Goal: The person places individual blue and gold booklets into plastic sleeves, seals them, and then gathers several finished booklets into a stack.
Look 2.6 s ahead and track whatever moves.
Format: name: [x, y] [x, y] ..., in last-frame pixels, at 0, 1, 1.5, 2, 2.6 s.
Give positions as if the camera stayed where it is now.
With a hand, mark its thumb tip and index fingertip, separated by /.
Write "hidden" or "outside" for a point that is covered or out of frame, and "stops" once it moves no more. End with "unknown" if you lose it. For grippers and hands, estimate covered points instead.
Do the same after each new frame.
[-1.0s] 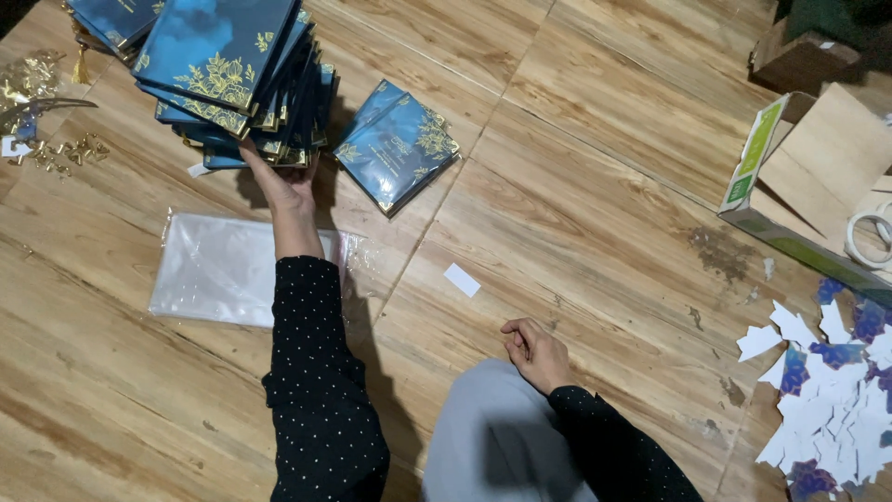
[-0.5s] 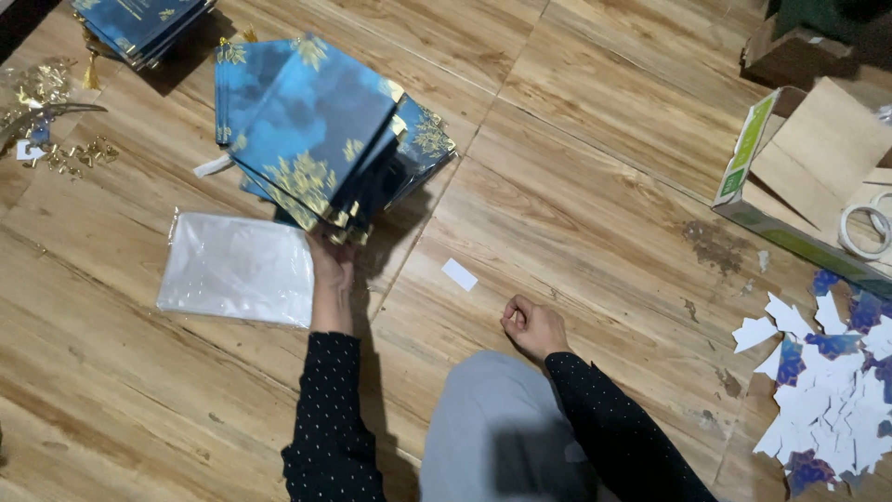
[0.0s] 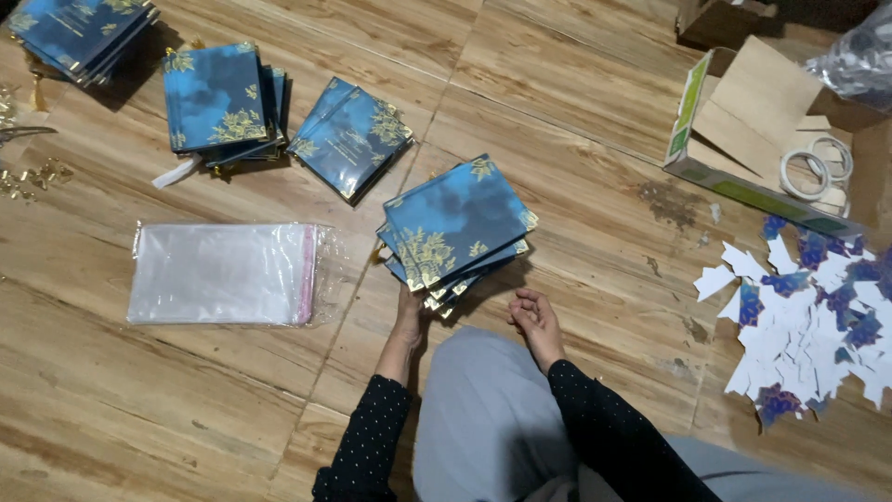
stack of blue and gold booklets: [456, 230] [616, 253] [609, 242] [638, 275] [661, 286]
left hand: [427, 285]/[421, 269] [617, 383]/[603, 375] [541, 232]/[537, 240] [605, 283]/[574, 299] [430, 224]/[424, 233]
right hand: [514, 307]/[517, 293] [673, 313]/[664, 303] [653, 352]/[629, 335] [716, 360]/[686, 348] [681, 366]/[656, 366]

